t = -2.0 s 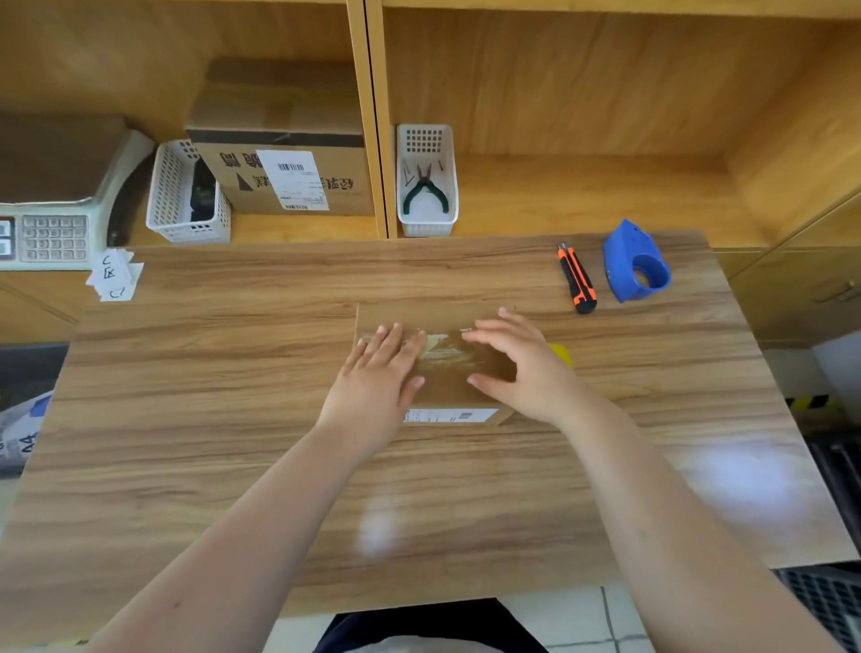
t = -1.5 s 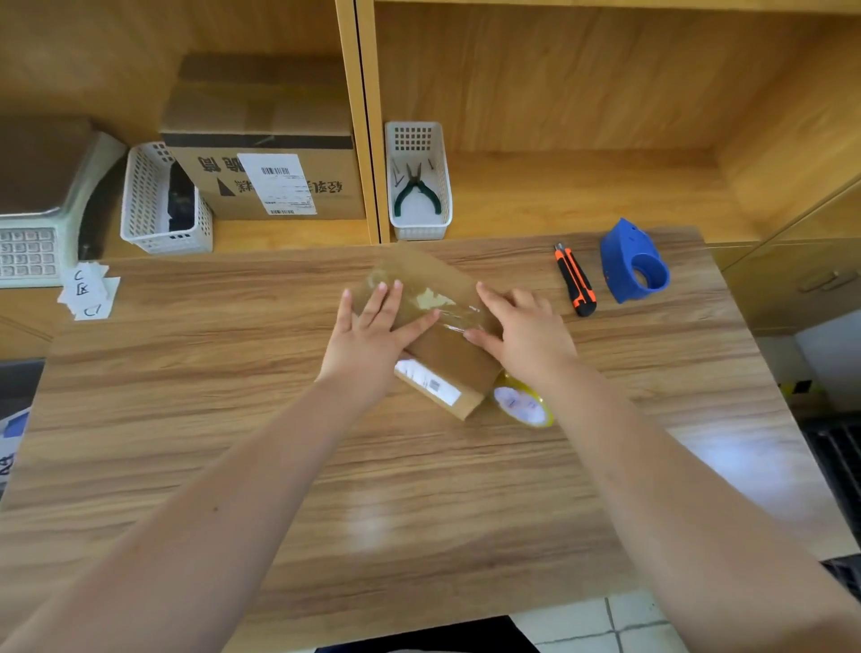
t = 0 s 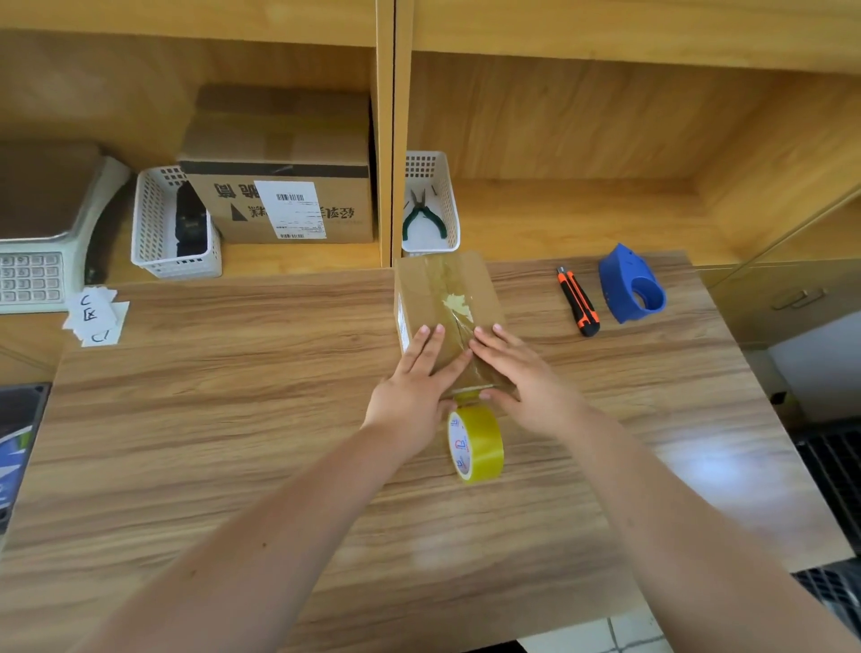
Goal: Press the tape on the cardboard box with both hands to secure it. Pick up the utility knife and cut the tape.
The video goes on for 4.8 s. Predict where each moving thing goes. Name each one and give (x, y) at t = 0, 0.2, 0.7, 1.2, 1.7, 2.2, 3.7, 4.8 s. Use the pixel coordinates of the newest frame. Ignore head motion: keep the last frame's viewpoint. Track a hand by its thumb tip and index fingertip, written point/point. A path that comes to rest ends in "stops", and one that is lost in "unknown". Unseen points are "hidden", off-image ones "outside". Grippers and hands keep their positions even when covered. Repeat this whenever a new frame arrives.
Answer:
small taped cardboard box: (449, 323) (463, 315) (468, 326) stops
yellowish packing tape roll: (475, 443) (475, 443) (475, 443) (475, 443) (475, 443) (475, 443) (475, 443) (494, 444)
orange and black utility knife: (579, 302) (579, 302) (579, 302) (579, 302) (581, 297) (570, 300) (594, 359) (579, 396)
left hand: (454, 393)/(471, 339) (459, 385)/(481, 334) (455, 390)/(464, 348) (539, 367)/(541, 340) (595, 341)/(599, 322) (594, 322)/(591, 317) (565, 354)/(570, 338) (496, 444)/(496, 450)
right hand: (481, 391)/(473, 338) (488, 384)/(484, 333) (528, 364)/(531, 336) (572, 343)/(573, 322) (605, 318)/(605, 304) (584, 313)/(589, 300) (615, 362)/(597, 368) (591, 412)/(592, 413)

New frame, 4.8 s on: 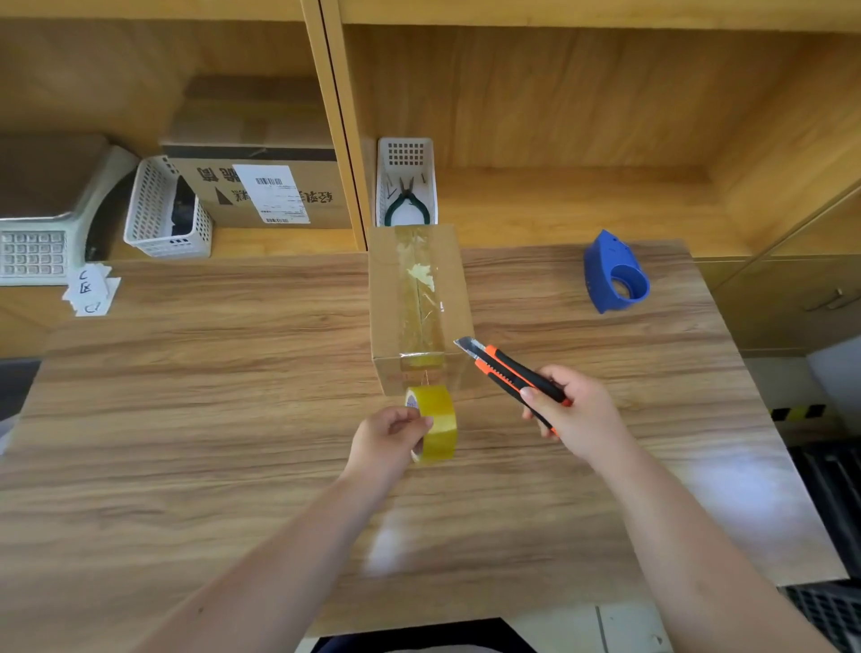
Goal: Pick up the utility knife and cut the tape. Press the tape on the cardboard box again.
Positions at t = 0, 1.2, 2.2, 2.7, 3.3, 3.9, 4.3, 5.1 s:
yellowish packing tape roll: (432, 423) (437, 438) (408, 442) (392, 448) (393, 457) stops
orange and black utility knife: (518, 377) (464, 393) (483, 427) (476, 449) (446, 461) stops
left hand: (428, 421)/(429, 428) (427, 417)/(431, 425) (405, 432)/(400, 433) (416, 466)/(409, 457) (395, 410)/(332, 349) (426, 376)/(411, 318) (418, 372)/(412, 310) (410, 370)/(416, 301)
right hand: (525, 393)/(524, 394) (489, 397)/(520, 378) (498, 428)/(510, 427) (493, 455)/(497, 458) (463, 430)/(486, 363) (429, 367)/(431, 324) (438, 367)/(428, 314) (454, 368)/(429, 312)

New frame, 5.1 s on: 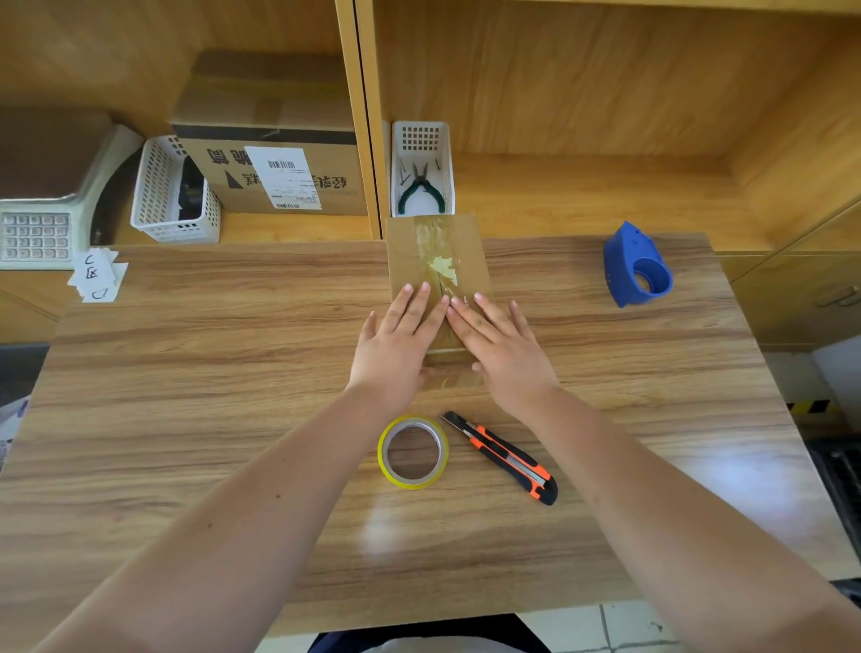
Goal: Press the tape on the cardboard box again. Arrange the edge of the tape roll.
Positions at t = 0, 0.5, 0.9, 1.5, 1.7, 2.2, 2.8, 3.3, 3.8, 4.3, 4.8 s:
yellowish packing tape roll: (413, 451) (413, 451) (413, 447) (446, 452) (450, 453) (446, 458) (437, 448) (429, 453) (421, 457) stops
left hand: (433, 364)/(441, 293) (415, 437)/(388, 374) (433, 488)/(449, 432) (447, 473)/(440, 410) (464, 476)/(444, 411) (452, 504)/(446, 416) (445, 444)/(439, 434) (438, 440)/(429, 422) (417, 411)/(419, 425) (414, 400)/(419, 427) (418, 414)/(421, 434)
right hand: (477, 363)/(454, 305) (477, 440)/(494, 398) (438, 487)/(451, 428) (458, 434)/(450, 424) (455, 423)/(451, 421) (457, 419)/(451, 423) (436, 383)/(432, 387) (439, 414)/(422, 402) (448, 431)/(459, 404) (432, 427)/(427, 408) (434, 425)/(427, 402)

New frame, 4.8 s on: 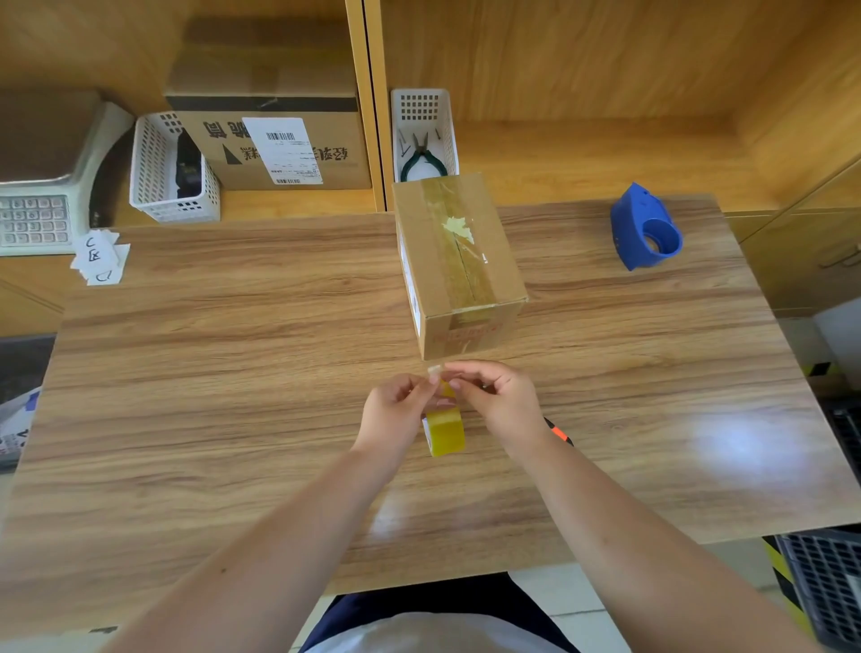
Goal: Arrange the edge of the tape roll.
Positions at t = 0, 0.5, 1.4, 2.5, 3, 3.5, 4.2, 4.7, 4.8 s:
left hand: (438, 377)/(441, 397) (436, 383)/(440, 396) (432, 380)/(440, 393) (429, 357)/(434, 384) (449, 372)/(438, 372) (443, 379)/(440, 374) (435, 367)/(432, 373) (453, 398)/(439, 368) (452, 405)/(440, 363)
right hand: (453, 387)/(446, 364) (451, 391)/(445, 378) (451, 380)/(450, 378) (447, 386)/(445, 382) (451, 383)/(448, 380) (449, 375)/(448, 370) (445, 369)/(444, 364) (442, 362)/(441, 360) (441, 360)/(439, 358)

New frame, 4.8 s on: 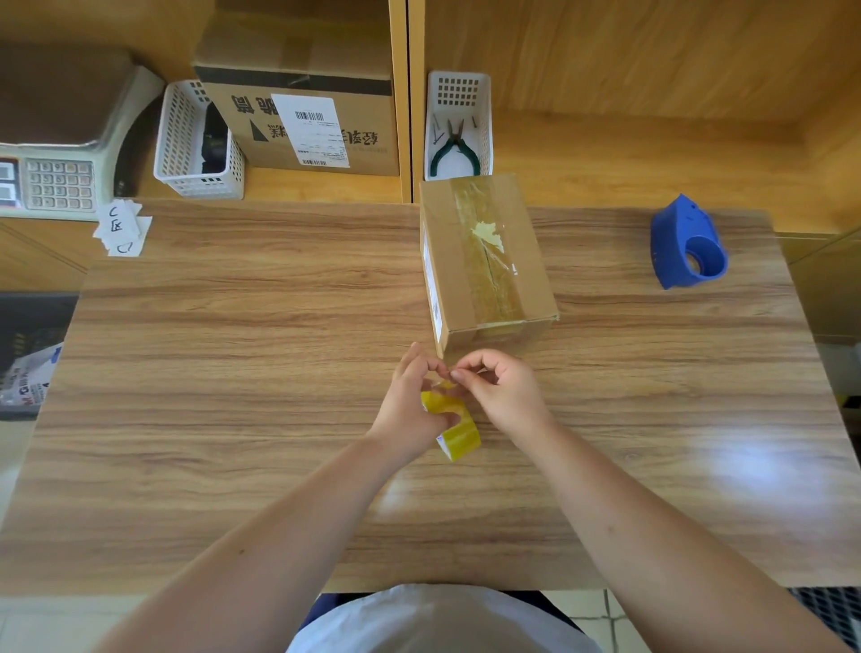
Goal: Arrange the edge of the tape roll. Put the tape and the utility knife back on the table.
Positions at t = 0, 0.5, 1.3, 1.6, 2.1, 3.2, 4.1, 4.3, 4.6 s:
yellowish packing tape roll: (453, 425) (448, 421) (449, 428) (457, 432) (474, 423) (663, 359) (762, 273) (773, 255) (778, 249)
left hand: (461, 422)/(453, 377) (455, 436)/(432, 370) (451, 441)/(451, 386) (479, 456)/(432, 398) (505, 445)/(459, 378) (693, 404)/(702, 289) (787, 309)/(810, 211) (794, 290)/(814, 193) (784, 279)/(811, 197)
right hand: (455, 373)/(453, 373) (460, 366)/(460, 372) (452, 379)/(458, 384) (456, 381)/(448, 388) (495, 382)/(491, 383) (665, 396)/(693, 335) (765, 304)/(803, 259) (771, 287)/(814, 243) (769, 271)/(808, 235)

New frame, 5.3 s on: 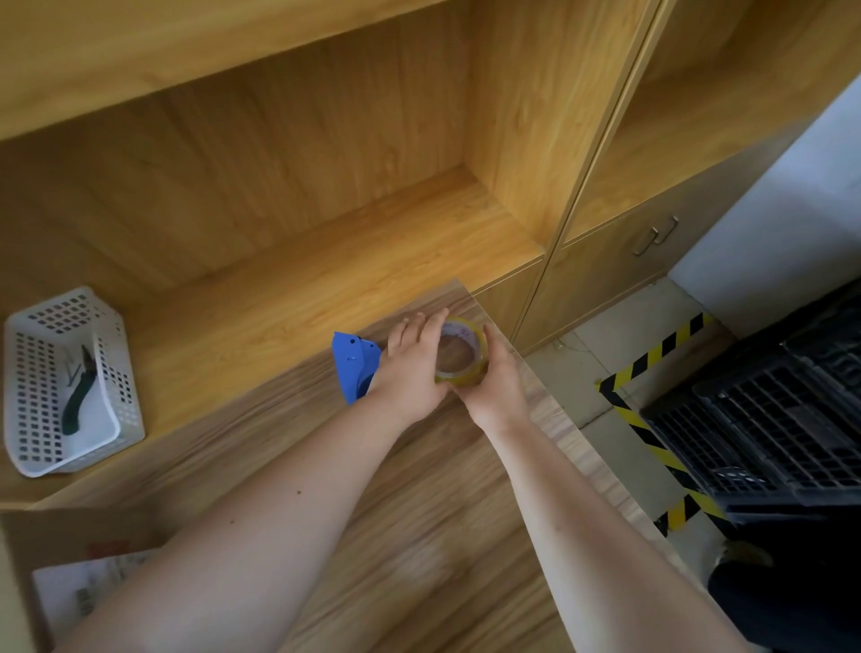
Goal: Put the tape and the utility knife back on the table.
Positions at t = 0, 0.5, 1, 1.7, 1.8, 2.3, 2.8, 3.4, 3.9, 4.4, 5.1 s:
orange and black utility knife: outside outside outside outside outside outside outside outside outside (275, 620) (314, 480)
left hand: (446, 382)/(439, 309) (394, 437)/(391, 380) (292, 621)/(291, 551) outside outside outside outside outside outside (214, 595)/(225, 577) (270, 489)/(274, 476)
right hand: (447, 379)/(478, 328) (433, 444)/(454, 398) (337, 635)/(350, 573) outside outside outside outside outside outside outside (308, 557)/(318, 529)

